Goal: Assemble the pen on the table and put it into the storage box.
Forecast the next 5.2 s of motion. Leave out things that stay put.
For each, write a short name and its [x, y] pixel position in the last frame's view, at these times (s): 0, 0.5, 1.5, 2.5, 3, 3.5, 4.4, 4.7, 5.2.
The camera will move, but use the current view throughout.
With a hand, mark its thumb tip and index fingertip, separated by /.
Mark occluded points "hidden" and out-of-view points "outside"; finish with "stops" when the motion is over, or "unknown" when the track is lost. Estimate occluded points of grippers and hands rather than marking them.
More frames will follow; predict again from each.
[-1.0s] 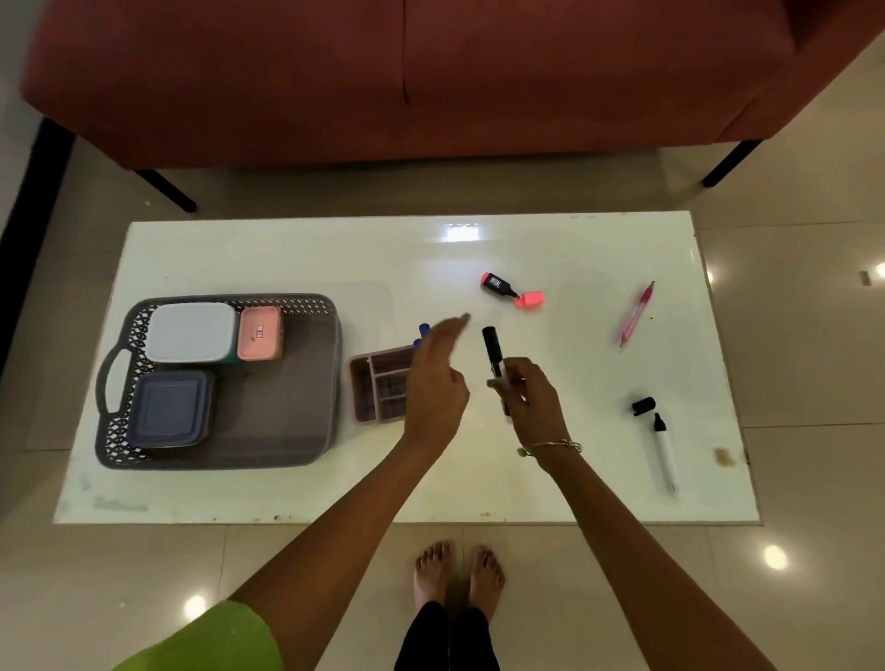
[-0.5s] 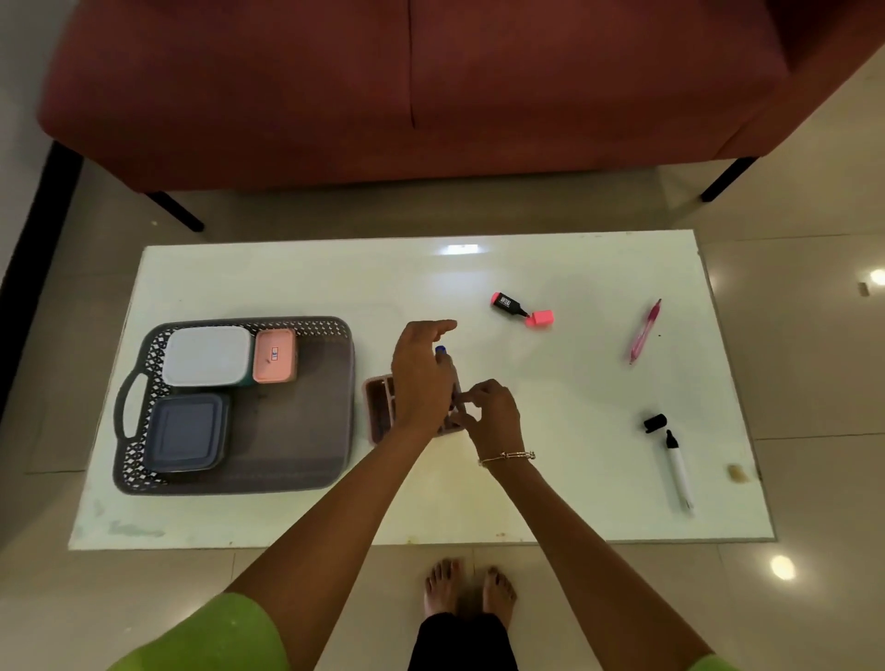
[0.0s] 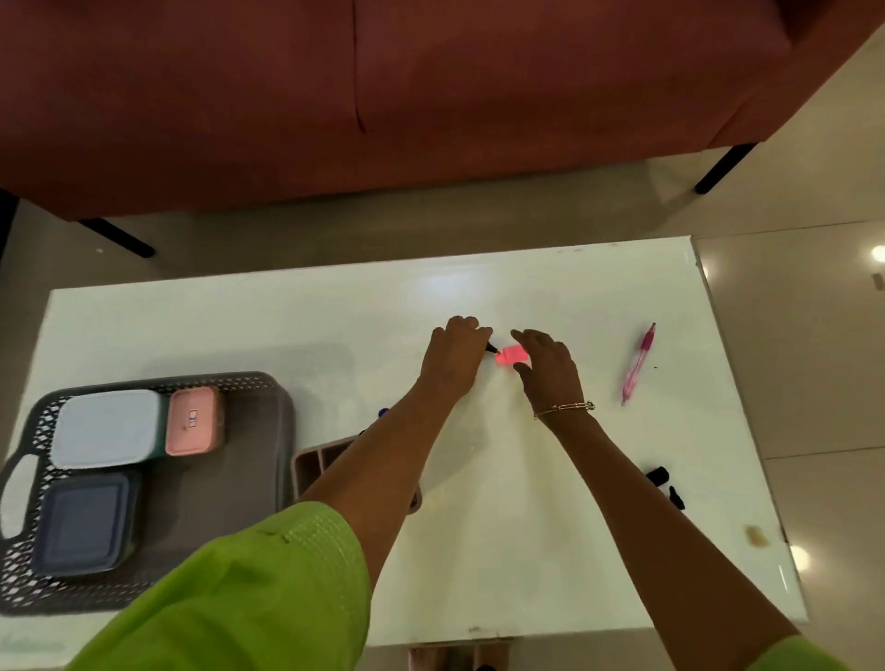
black-bodied pink highlighter: [484, 344] [480, 357] [460, 418] [347, 457] [367, 454] stops
pink highlighter cap: [512, 356] [528, 370] [500, 423] [342, 457] [366, 452] stops
white marker with black tip: [682, 515] [682, 515] [682, 515] [682, 515] [682, 515] [676, 521] [603, 475] [567, 467] [539, 460]
black marker cap: [658, 476] [658, 476] [658, 476] [658, 476] [661, 476] [664, 476] [545, 434] [495, 422] [497, 436]
left hand: [472, 347]/[484, 326] [467, 360]/[470, 348] [465, 432]/[467, 407] [274, 424]/[294, 409] [538, 429]/[551, 415] [669, 490]/[657, 472] [553, 443]/[554, 436] [523, 420]/[525, 429] [527, 439]/[524, 442]
right hand: [520, 365]/[516, 330] [526, 382]/[528, 366] [491, 446]/[494, 411] [355, 476]/[360, 470] [571, 479]/[576, 456] [665, 533]/[692, 531] [614, 496]/[618, 487] [574, 486]/[580, 478] [546, 472]/[542, 468]

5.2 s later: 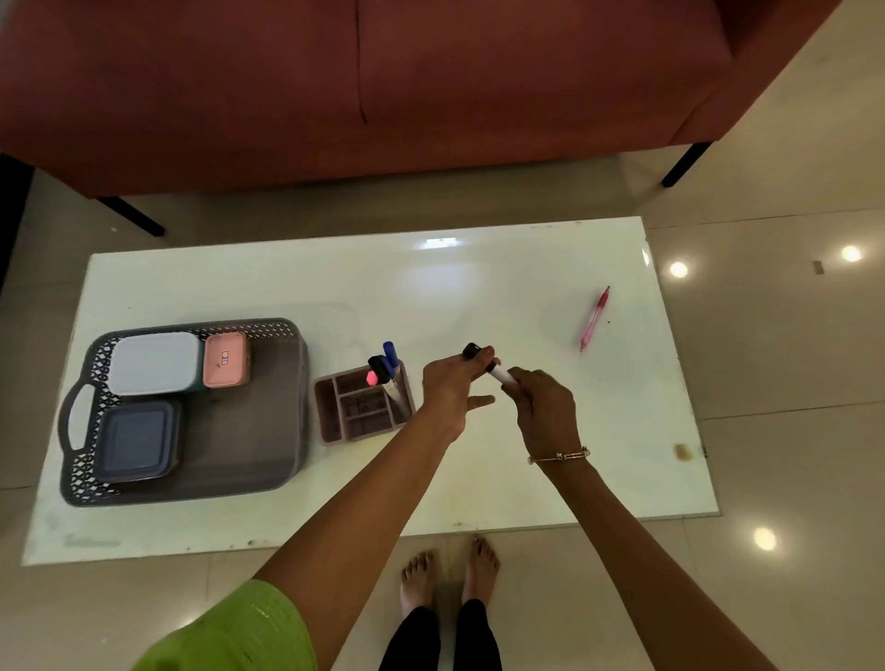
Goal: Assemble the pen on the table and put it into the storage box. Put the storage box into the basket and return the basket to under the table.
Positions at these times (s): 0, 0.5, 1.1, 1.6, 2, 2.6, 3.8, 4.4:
white marker with black ends: [389, 383] [389, 383] [389, 383] [389, 383] [389, 383] [389, 383] [354, 370] [210, 411]
black-bodied pink highlighter: [372, 379] [372, 379] [372, 379] [372, 379] [372, 379] [372, 379] [328, 366] [185, 407]
pink highlighter cap: [372, 378] [372, 378] [372, 378] [372, 378] [372, 378] [372, 378] [328, 364] [182, 404]
white marker with black tip: [507, 379] [421, 374] [381, 410] [381, 425] [381, 425] [381, 425] [334, 422] [178, 465]
black marker cap: [474, 353] [402, 336] hidden hidden hidden [384, 427] [343, 428] [178, 471]
pink pen: [595, 318] [595, 318] [595, 318] [595, 318] [593, 317] [389, 363] [341, 375] [192, 416]
brown compartment storage box: [364, 404] [364, 404] [364, 404] [364, 404] [364, 404] [364, 404] [321, 394] [172, 434]
left hand: [497, 355]/[494, 358] [380, 311]/[382, 314] [346, 318]/[361, 316] [491, 312]/[500, 308] [489, 297]/[496, 294] [304, 334]/[310, 333] [269, 395]/[270, 404] [127, 427]/[121, 433]
right hand: [511, 381]/[509, 381] [413, 376]/[419, 368] [393, 407]/[399, 397] [592, 305]/[601, 306] [589, 324]/[598, 326] [368, 366]/[372, 370] [366, 382]/[369, 387] [220, 421]/[227, 430]

